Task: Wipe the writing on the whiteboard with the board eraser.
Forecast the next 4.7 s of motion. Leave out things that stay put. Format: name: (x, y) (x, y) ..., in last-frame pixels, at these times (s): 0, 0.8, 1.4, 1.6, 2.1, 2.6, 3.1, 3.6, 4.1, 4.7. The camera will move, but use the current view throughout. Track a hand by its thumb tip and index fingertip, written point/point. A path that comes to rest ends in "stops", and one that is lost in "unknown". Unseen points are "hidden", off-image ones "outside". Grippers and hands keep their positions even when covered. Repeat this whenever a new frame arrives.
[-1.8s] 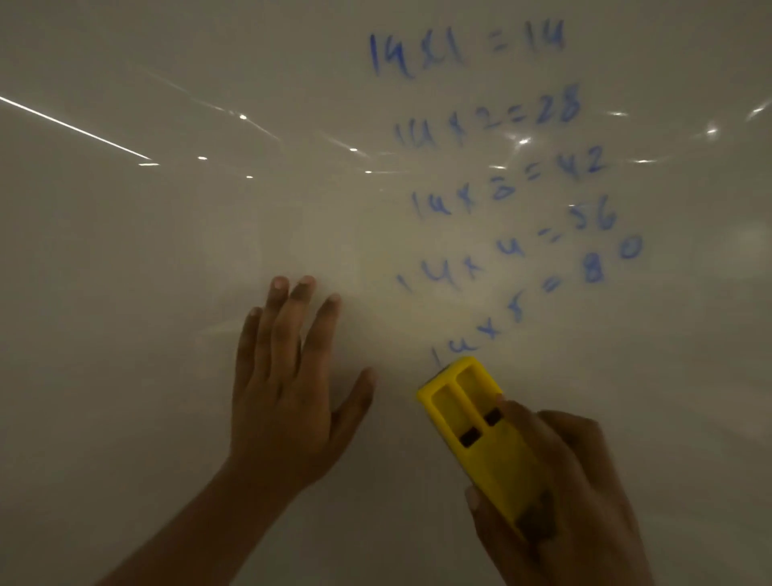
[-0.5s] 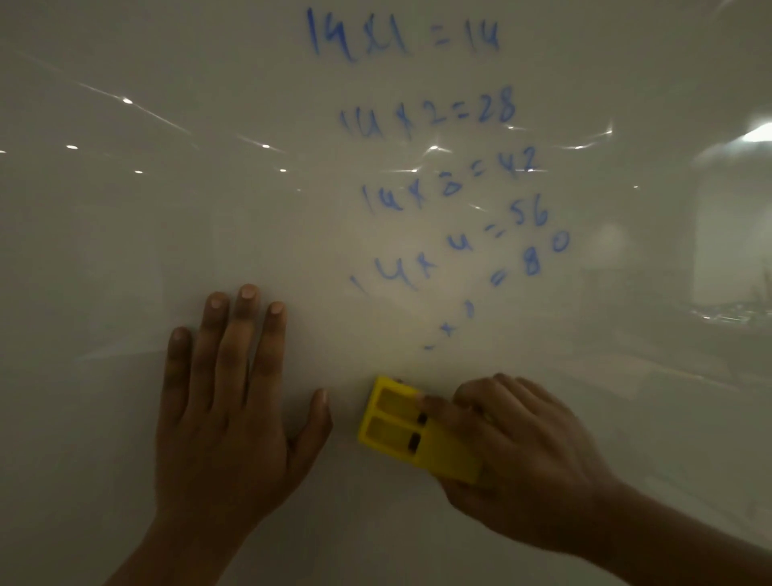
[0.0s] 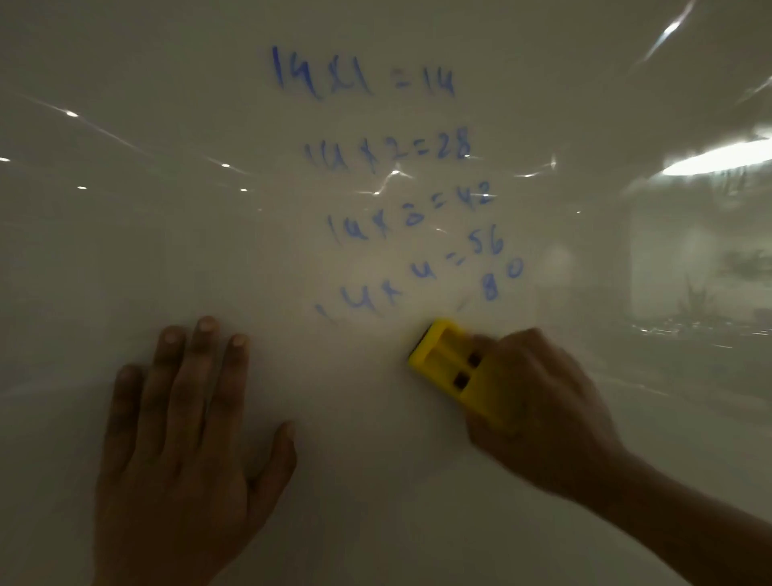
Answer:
yellow board eraser: (476, 378) (531, 333) (497, 301) (501, 287) (415, 314) (377, 379) (469, 297) (539, 252) (468, 242) (362, 303)
right hand: (468, 413)/(469, 340) (523, 360)/(527, 285) (474, 317)/(500, 243) (485, 308)/(501, 242) (381, 364)/(389, 280) (385, 416)/(358, 335) (445, 319)/(470, 265) (525, 239)/(566, 219) (432, 256)/(466, 206) (366, 326)/(360, 244)

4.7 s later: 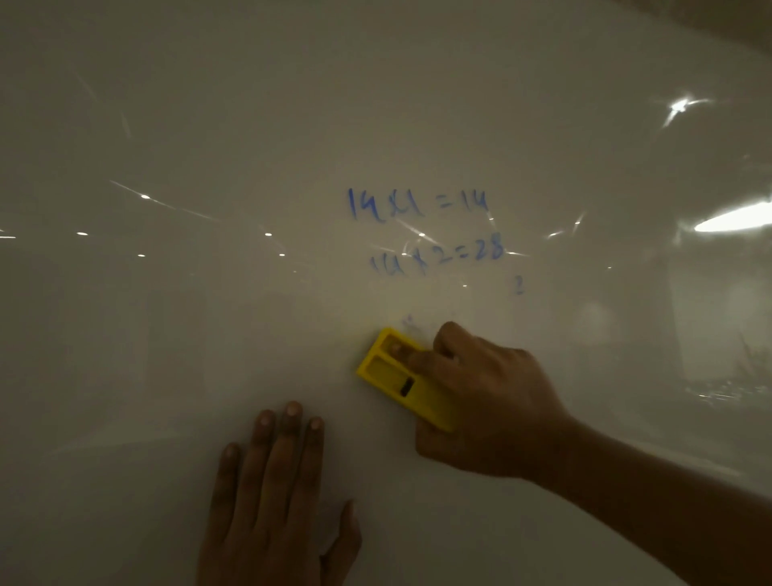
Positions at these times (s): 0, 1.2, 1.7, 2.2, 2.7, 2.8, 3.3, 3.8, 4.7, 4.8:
yellow board eraser: (420, 388) (558, 338) (461, 359) (553, 291) (442, 291) (415, 289) (389, 307) (410, 185) (472, 204) (441, 301)
left hand: (340, 493)/(304, 418) (341, 492)/(306, 418) (342, 493)/(306, 419) (340, 493)/(304, 419) (338, 489)/(302, 419) (334, 483)/(298, 411) (272, 361)/(238, 283) (272, 364)/(235, 285) (268, 369)/(233, 294) (267, 369)/(232, 293)
right hand: (424, 410)/(416, 336) (535, 344)/(559, 310) (441, 380)/(461, 313) (531, 279)/(565, 265) (421, 293)/(448, 248) (396, 321)/(410, 262) (381, 337)/(390, 272) (386, 216)/(401, 158) (459, 213)/(480, 173) (442, 338)/(428, 287)

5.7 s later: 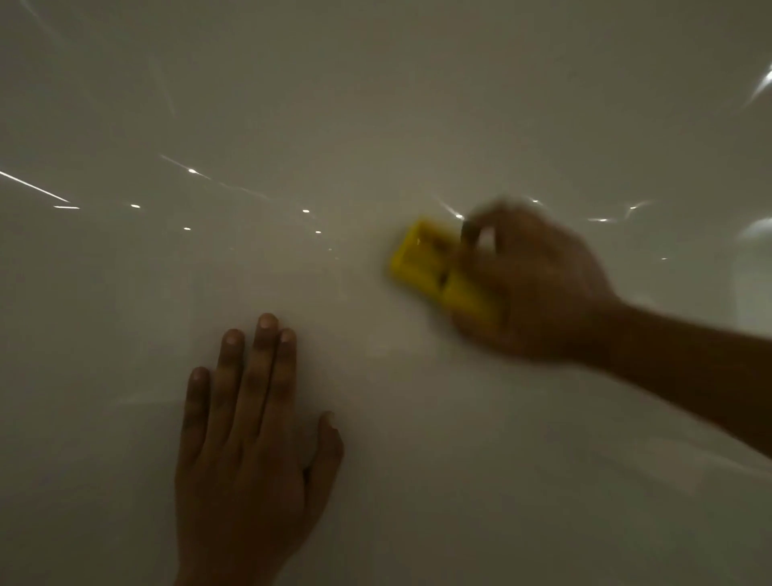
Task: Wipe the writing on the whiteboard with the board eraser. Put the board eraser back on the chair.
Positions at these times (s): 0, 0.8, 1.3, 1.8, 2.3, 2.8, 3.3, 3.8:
yellow board eraser: (456, 280) (603, 511) (622, 135) (434, 519) (644, 315) outside outside hidden
left hand: (317, 413)/(277, 336) (392, 422)/(338, 341) (440, 464)/(364, 363) (417, 500)/(345, 366) (453, 495)/(401, 386) outside outside outside
right hand: (445, 311)/(446, 262) (617, 534)/(591, 492) (600, 145)/(624, 104) (463, 536)/(432, 506) (622, 353)/(635, 356) outside unknown

